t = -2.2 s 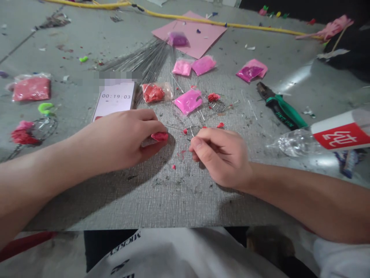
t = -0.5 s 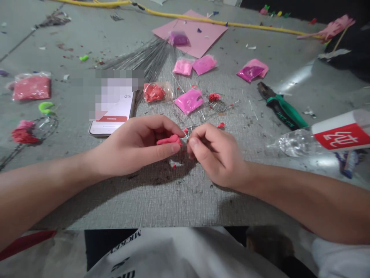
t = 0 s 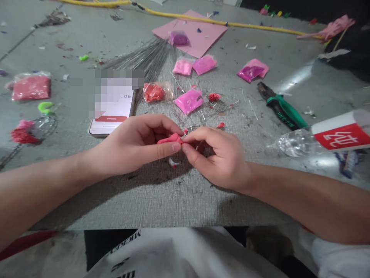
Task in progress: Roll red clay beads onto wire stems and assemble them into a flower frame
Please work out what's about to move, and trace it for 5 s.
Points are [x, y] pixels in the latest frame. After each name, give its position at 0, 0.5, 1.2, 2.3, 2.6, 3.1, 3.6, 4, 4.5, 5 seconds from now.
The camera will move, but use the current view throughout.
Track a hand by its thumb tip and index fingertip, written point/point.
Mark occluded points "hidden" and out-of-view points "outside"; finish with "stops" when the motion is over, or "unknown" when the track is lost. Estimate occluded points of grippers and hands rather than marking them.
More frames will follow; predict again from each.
red clay lump: [171, 140] [169, 139] [174, 138] [177, 141] [176, 140] [166, 139] [165, 132] [163, 128] [165, 148] [165, 130]
left hand: [184, 146]/[180, 142] [183, 147]/[180, 143] [184, 144]/[190, 135] [183, 143]/[189, 143] [182, 144]/[188, 144] [174, 142]/[175, 138] [171, 138]/[177, 132] [169, 134]/[175, 123] [176, 151]/[177, 149] [168, 135]/[171, 131]
right hand: [183, 151]/[183, 147] [190, 147]/[193, 152] [183, 149]/[182, 144] [184, 147]/[179, 146] [185, 144]/[181, 145] [184, 145]/[186, 146] [183, 148]/[186, 145] [181, 146]/[186, 144] [185, 145]/[181, 144] [184, 143]/[182, 142]

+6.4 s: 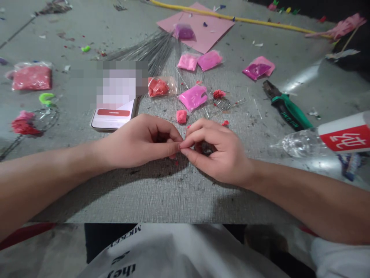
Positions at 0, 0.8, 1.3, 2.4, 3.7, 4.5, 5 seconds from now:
tiny red clay rosebud: [176, 163] [176, 163] [176, 163] [177, 164] [188, 141] stops
left hand: [180, 149]/[180, 155] [180, 148]/[180, 151] [170, 156]/[184, 161] [175, 164]/[183, 166] [189, 146]/[187, 148] stops
right hand: [185, 150]/[183, 151] [180, 157]/[188, 146] [186, 148]/[194, 141] [184, 147]/[193, 143] [190, 154]/[187, 158] stops

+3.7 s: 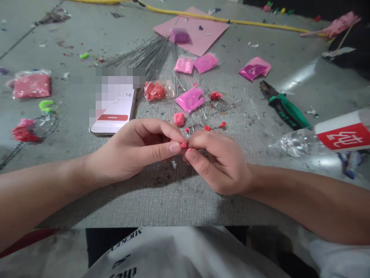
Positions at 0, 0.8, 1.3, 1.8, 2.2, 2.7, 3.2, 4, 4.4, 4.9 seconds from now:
red clay lump: [179, 119] [179, 119] [179, 119] [179, 119] [179, 119] [179, 119] [179, 119] [179, 119] [180, 121] [175, 130]
tiny red clay rosebud: [184, 144] [185, 145] [185, 144] [186, 144] [185, 148] [185, 154] [184, 160] [178, 154] stops
left hand: [186, 150]/[184, 151] [186, 149]/[186, 150] [186, 148]/[186, 150] [187, 150]/[183, 151] [187, 156]/[185, 155] [189, 159]/[188, 161] [189, 169]/[192, 171] [171, 152]/[180, 157] [180, 131]/[185, 118] [180, 138]/[181, 130]
right hand: [187, 157]/[184, 162] [187, 155]/[185, 162] [186, 155]/[184, 163] [187, 154]/[184, 162] [185, 158]/[188, 166] [182, 164]/[194, 175] [179, 173]/[191, 175] [205, 134]/[197, 154] [196, 137]/[192, 152] [191, 145]/[192, 144]

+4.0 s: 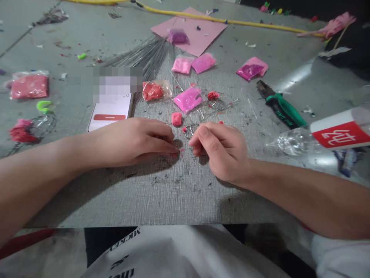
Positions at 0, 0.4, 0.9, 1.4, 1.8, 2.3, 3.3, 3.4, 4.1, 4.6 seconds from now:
red clay lump: [176, 119] [177, 121] [170, 129] [171, 132] [171, 134] [173, 136] [172, 132] [173, 133] [163, 124] [160, 121]
left hand: [169, 152]/[177, 156] [178, 131]/[183, 118] [177, 137]/[177, 129] [180, 146]/[181, 137] [176, 141]/[176, 140] [152, 102]/[138, 75] [180, 143]/[187, 132] [179, 143]/[186, 134] [170, 131]/[173, 126] [164, 126]/[171, 115]
right hand: [201, 133]/[193, 153] [192, 136]/[189, 152] [188, 145]/[188, 143] [182, 142]/[178, 136] [181, 142]/[176, 136] [183, 139]/[177, 136] [186, 138]/[183, 137] [185, 140]/[183, 139] [184, 139]/[185, 140] [183, 139]/[181, 139]

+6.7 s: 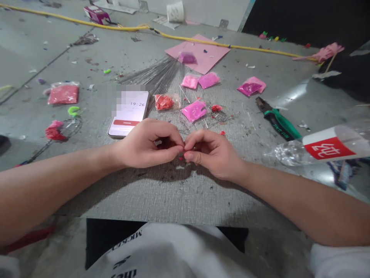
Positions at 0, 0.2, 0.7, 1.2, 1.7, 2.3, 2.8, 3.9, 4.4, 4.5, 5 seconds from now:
tiny red clay rosebud: [180, 158] [180, 158] [181, 158] [183, 157] [183, 146] [182, 152] [183, 147] [182, 151] [182, 155] [183, 153] [186, 157]
tiny red clay petal: [184, 149] [186, 149] [188, 145] [191, 136] [191, 173] [193, 177] [192, 177] [191, 182] [197, 185] [198, 184] [199, 167]
left hand: [181, 149]/[180, 153] [176, 154]/[181, 158] [177, 158]/[184, 162] [180, 159]/[184, 160] [181, 153]/[184, 152] [181, 157]/[183, 157] [183, 152]/[182, 154] [180, 158]/[187, 158] [185, 163]/[188, 163] [185, 161]/[186, 162] [187, 162]/[192, 163]
right hand: [182, 161]/[188, 151] [184, 154]/[188, 149] [185, 151]/[191, 147] [190, 140]/[196, 140] [190, 178]/[189, 172] [191, 181]/[183, 168] [192, 180]/[182, 167] [192, 186]/[177, 167] [200, 191]/[179, 168] [199, 190]/[179, 168] [196, 171]/[195, 173]

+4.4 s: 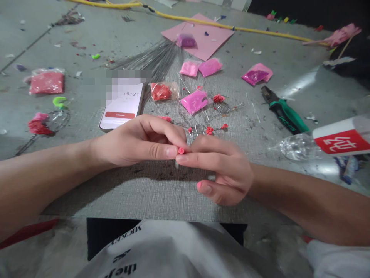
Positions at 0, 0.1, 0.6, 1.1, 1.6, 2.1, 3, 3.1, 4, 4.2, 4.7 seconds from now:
tiny red clay rosebud: [181, 151] [182, 149] [186, 153] [189, 152] [190, 157] [191, 159] stops
tiny red clay petal: [199, 185] [199, 184] [200, 164] [197, 160] [196, 159] [195, 160] hidden hidden hidden hidden hidden
left hand: [184, 160]/[187, 160] [184, 158]/[185, 159] [187, 159]/[192, 160] [191, 159]/[198, 160] [193, 164]/[200, 163] [191, 166]/[199, 163] [191, 167]/[198, 164] [190, 167]/[196, 163] [189, 173]/[193, 168] stops
right hand: [201, 191]/[177, 166] [201, 190]/[177, 167] [197, 169]/[196, 171] [196, 164]/[197, 169] [196, 162]/[198, 169] [194, 163]/[196, 168] [192, 164]/[196, 170] [192, 163]/[196, 170] [192, 166]/[196, 174] stops

